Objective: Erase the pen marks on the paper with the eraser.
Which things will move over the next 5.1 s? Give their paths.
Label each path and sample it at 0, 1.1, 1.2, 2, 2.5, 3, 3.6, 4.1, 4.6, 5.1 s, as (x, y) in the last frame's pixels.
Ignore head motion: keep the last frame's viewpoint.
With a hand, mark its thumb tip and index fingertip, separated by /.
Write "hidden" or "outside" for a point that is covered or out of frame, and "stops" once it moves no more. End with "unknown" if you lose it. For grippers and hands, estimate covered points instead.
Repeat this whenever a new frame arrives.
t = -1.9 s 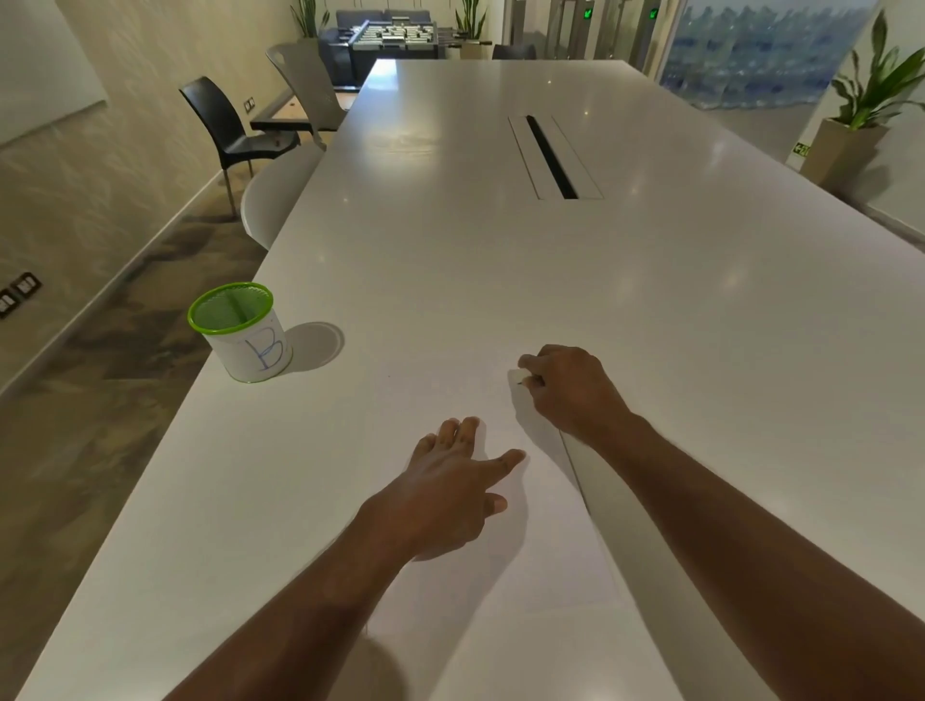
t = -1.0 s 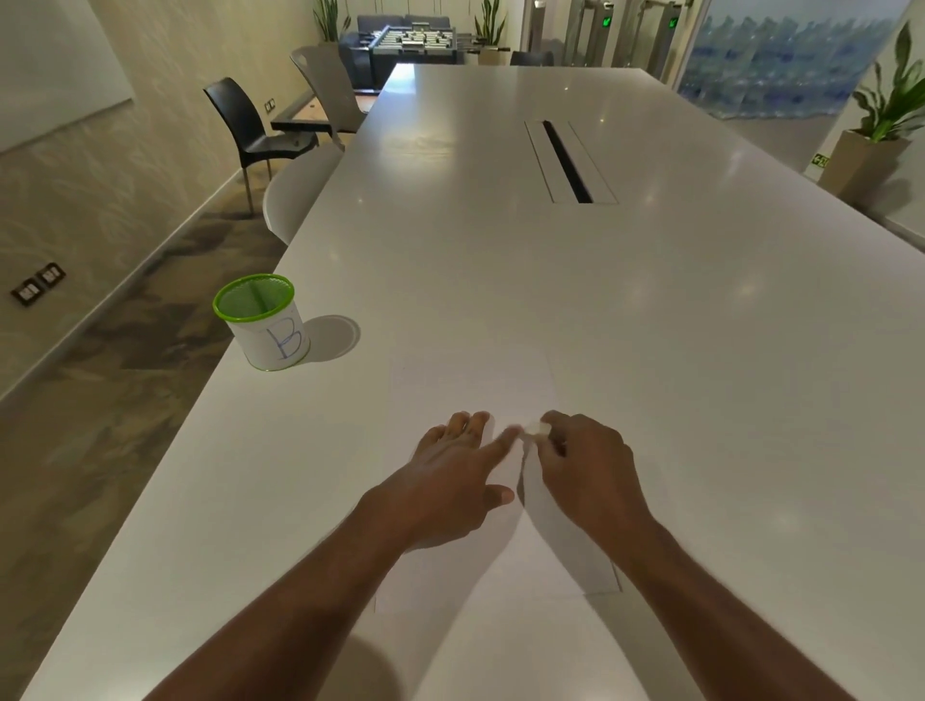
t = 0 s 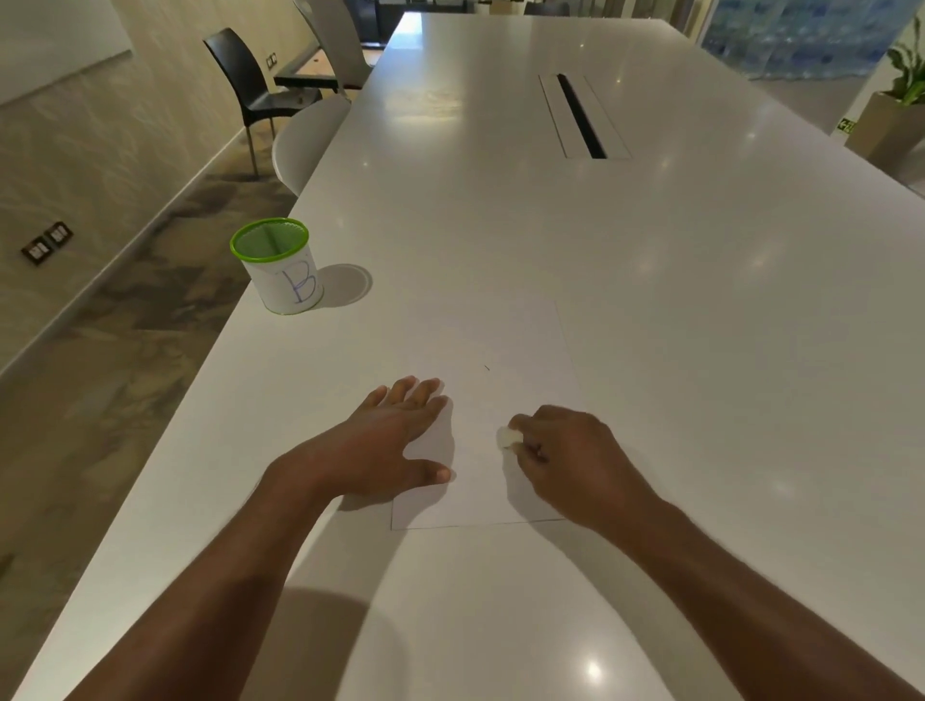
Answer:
small white eraser: (509, 438) (534, 424) (526, 427) (476, 443) (470, 447) (516, 441) (483, 452) (515, 428) (542, 427) (541, 427)
left hand: (451, 465)/(447, 386) (446, 495)/(445, 386) (446, 496)/(445, 386) (447, 494)/(445, 386) (447, 494)/(445, 386) (447, 495)/(445, 387) (447, 496)/(446, 386) (447, 496)/(446, 387) (447, 496)/(446, 386) (509, 505)/(497, 406)
right hand: (525, 443)/(528, 458) (551, 434)/(551, 443) (538, 442)/(535, 444) (489, 446)/(474, 449) (484, 451)/(468, 457) (530, 449)/(534, 460) (497, 464)/(493, 473) (529, 438)/(527, 448) (548, 431)/(560, 449) (549, 430)/(551, 444)

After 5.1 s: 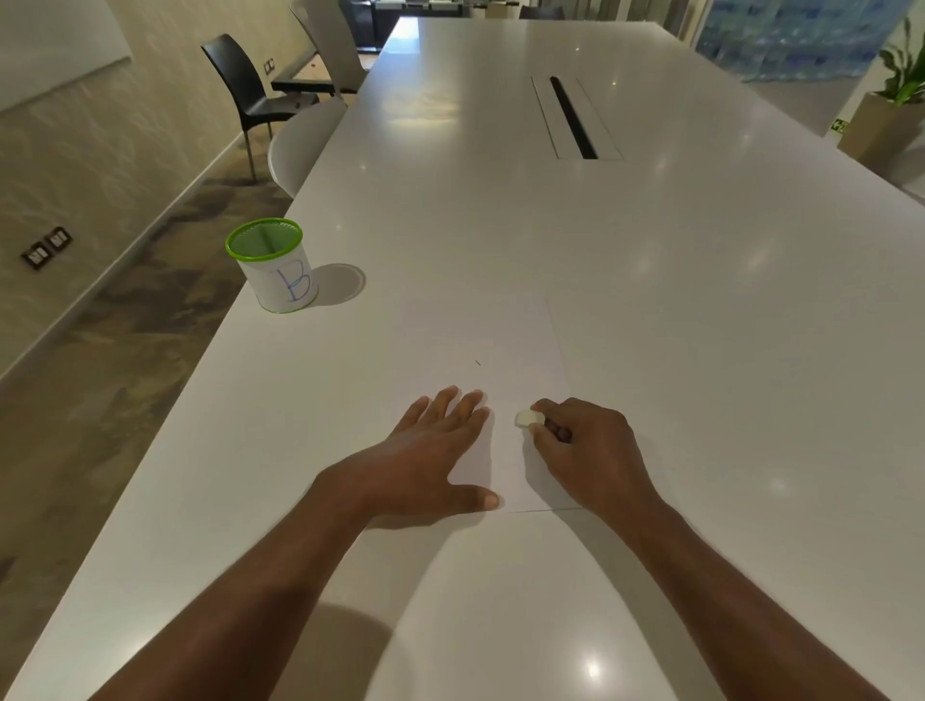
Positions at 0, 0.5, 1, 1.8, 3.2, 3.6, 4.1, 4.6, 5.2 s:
small white eraser: (529, 419) (515, 435) (508, 464) (541, 443) (530, 446) (541, 415) (561, 381) (555, 374) (534, 396)
left hand: (498, 495)/(487, 400) (498, 496)/(487, 400) (498, 496)/(487, 401) (496, 497)/(486, 401) (495, 497)/(483, 400) (495, 497)/(515, 427) stops
right hand: (537, 421)/(538, 435) (525, 444)/(529, 457) (521, 475)/(523, 487) (553, 453)/(553, 463) (545, 457)/(541, 465) (559, 421)/(553, 424) (577, 387)/(567, 385) (571, 378)/(563, 376) (546, 405)/(531, 402)

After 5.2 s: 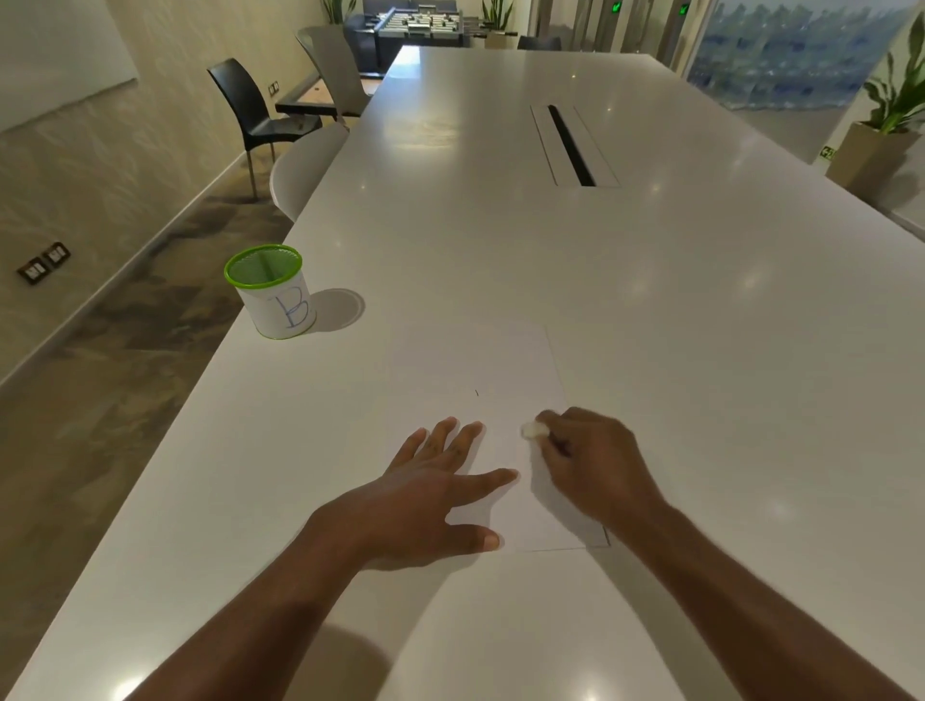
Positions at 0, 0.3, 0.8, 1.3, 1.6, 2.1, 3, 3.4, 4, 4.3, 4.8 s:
small white eraser: (535, 429) (518, 440) (519, 410) (537, 389) (529, 383) (530, 352) (540, 477) (554, 475) (524, 437) (509, 425) (527, 398)
left hand: (496, 536)/(518, 464) (496, 536)/(518, 463) (496, 536)/(516, 463) (498, 537)/(518, 463) (500, 535)/(519, 463) (500, 534)/(519, 462) (497, 537)/(486, 432) (497, 538)/(484, 434) (511, 470)/(510, 413) (492, 427)/(500, 421) (455, 418)/(472, 413)
right hand: (547, 439)/(532, 435) (534, 450)/(521, 451) (530, 414)/(516, 417) (550, 385)/(545, 394) (541, 387)/(537, 399) (545, 352)/(539, 361) (551, 489)/(551, 498) (565, 489)/(562, 493) (532, 448)/(520, 430) (515, 437)/(502, 424) (536, 400)/(533, 387)

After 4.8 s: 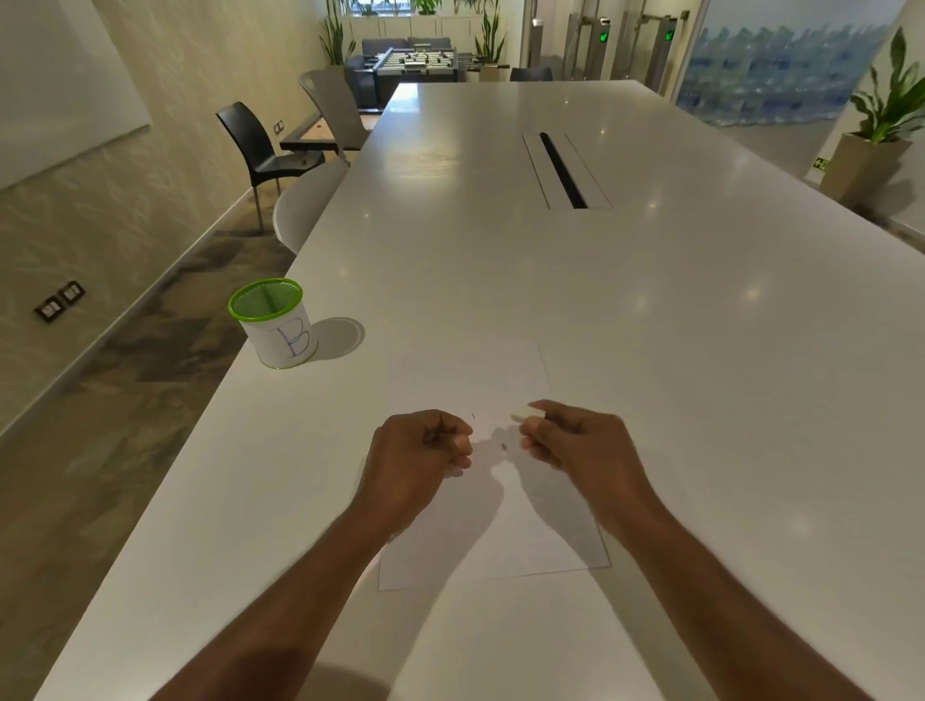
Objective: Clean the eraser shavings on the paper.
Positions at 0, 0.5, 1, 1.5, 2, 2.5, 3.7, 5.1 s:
small white eraser: (522, 419) (587, 392) hidden hidden hidden hidden hidden (587, 392)
white sheet of paper: (478, 449) (478, 449) (478, 449) (478, 454) (479, 454) (482, 427) (453, 290) (353, 257)
dark eraser shavings: (503, 447) (503, 447) (503, 447) (503, 447) (503, 447) (468, 436) (342, 446) (342, 446)
left hand: (452, 441)/(469, 436) (458, 434)/(474, 415) (420, 420)/(426, 395) (428, 438)/(399, 412) (429, 437)/(401, 406) (424, 404)/(369, 371) (384, 325)/(397, 316) (318, 321)/(323, 308)
right hand: (530, 421)/(526, 408) (596, 388)/(594, 383) (556, 405)/(556, 407) (544, 418)/(549, 429) (551, 419)/(547, 423) (556, 397)/(546, 400) (522, 265)/(549, 200) (349, 470)/(402, 427)

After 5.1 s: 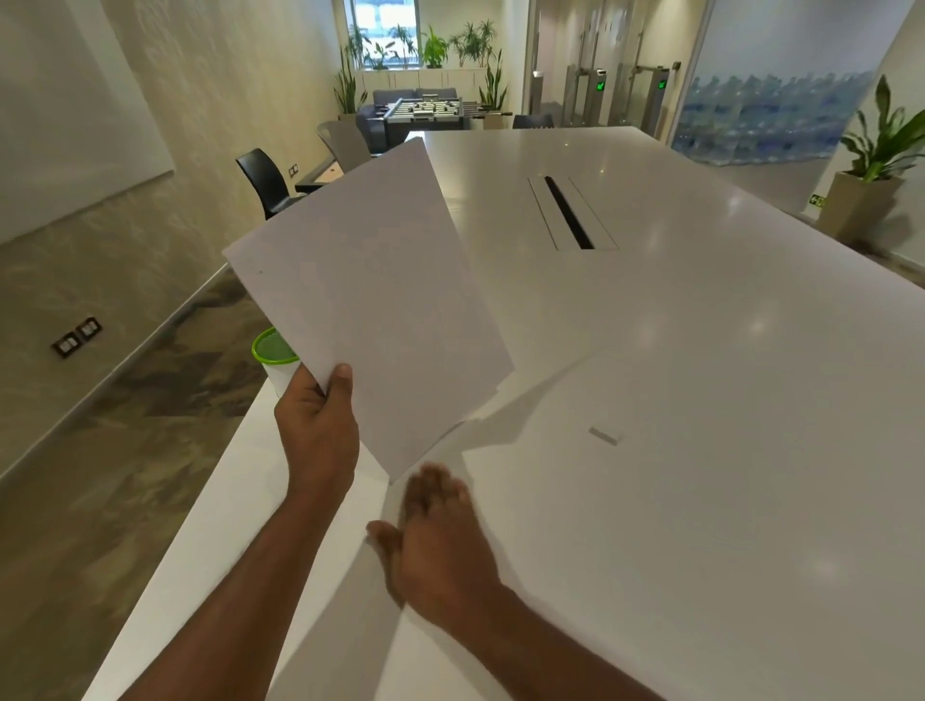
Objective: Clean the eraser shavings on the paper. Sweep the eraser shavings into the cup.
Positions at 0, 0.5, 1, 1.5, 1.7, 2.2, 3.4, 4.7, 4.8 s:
white sheet of paper: (376, 304) (317, 275) (302, 279) (269, 268) (265, 272) (356, 308) (514, 487) stops
left hand: (343, 366)/(348, 354) (299, 346)/(300, 333) (291, 350)/(298, 347) (262, 343)/(265, 331) (255, 346)/(259, 328) (306, 355)/(313, 334) (425, 467)/(425, 461) (299, 446)/(316, 416) (265, 445)/(272, 409)
right hand: (371, 516)/(421, 469) (358, 510)/(410, 485) (553, 523)/(623, 509) (346, 520)/(396, 469) (409, 485)/(479, 470) (468, 437)/(506, 435) (594, 494)/(589, 514) (430, 515)/(431, 475) (369, 530)/(379, 477)

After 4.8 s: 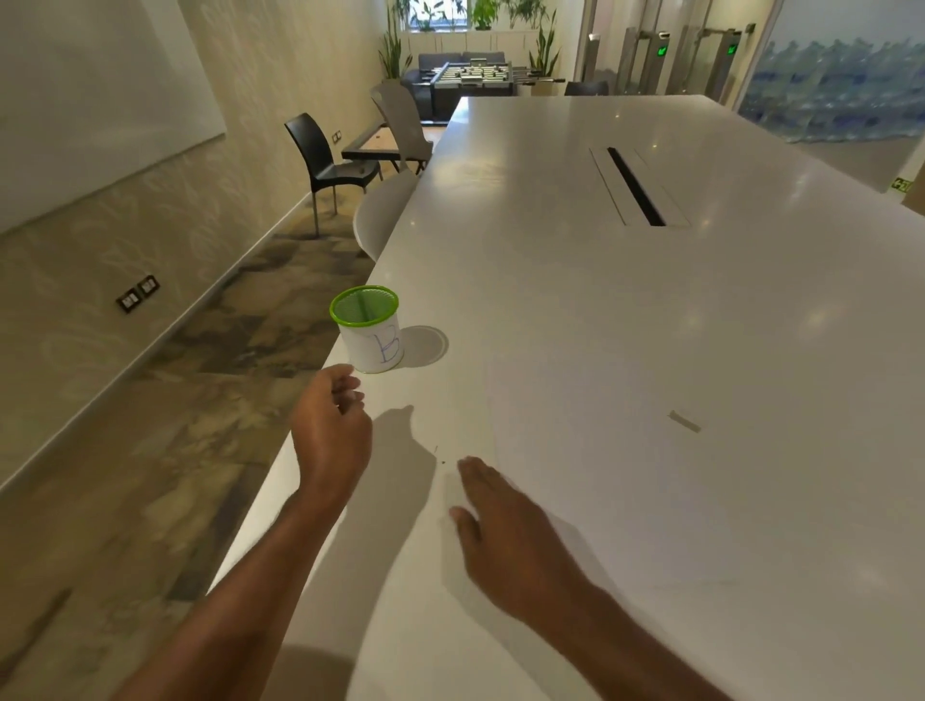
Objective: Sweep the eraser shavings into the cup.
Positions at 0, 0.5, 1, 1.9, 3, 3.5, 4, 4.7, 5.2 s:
green-rimmed cup labeled B: (369, 328) (369, 328) (354, 325) (215, 456) (220, 448) (222, 443) (211, 368) (360, 359) (365, 358)
dark eraser shavings: (442, 461) hidden hidden (343, 450) hidden hidden hidden hidden hidden
left hand: (346, 405)/(354, 371) (388, 360)/(320, 315) (390, 342)/(355, 304) (285, 479)/(225, 436) (266, 467)/(240, 442) (245, 464)/(233, 442) (275, 389)/(210, 349) (395, 372)/(348, 334) (400, 377)/(328, 327)
right hand: (454, 495)/(461, 444) (341, 472)/(397, 432) (363, 479)/(391, 454) (361, 459)/(364, 407) (226, 479)/(243, 433) (199, 486)/(225, 440) (326, 473)/(343, 435) (421, 479)/(430, 438) (458, 473)/(464, 432)

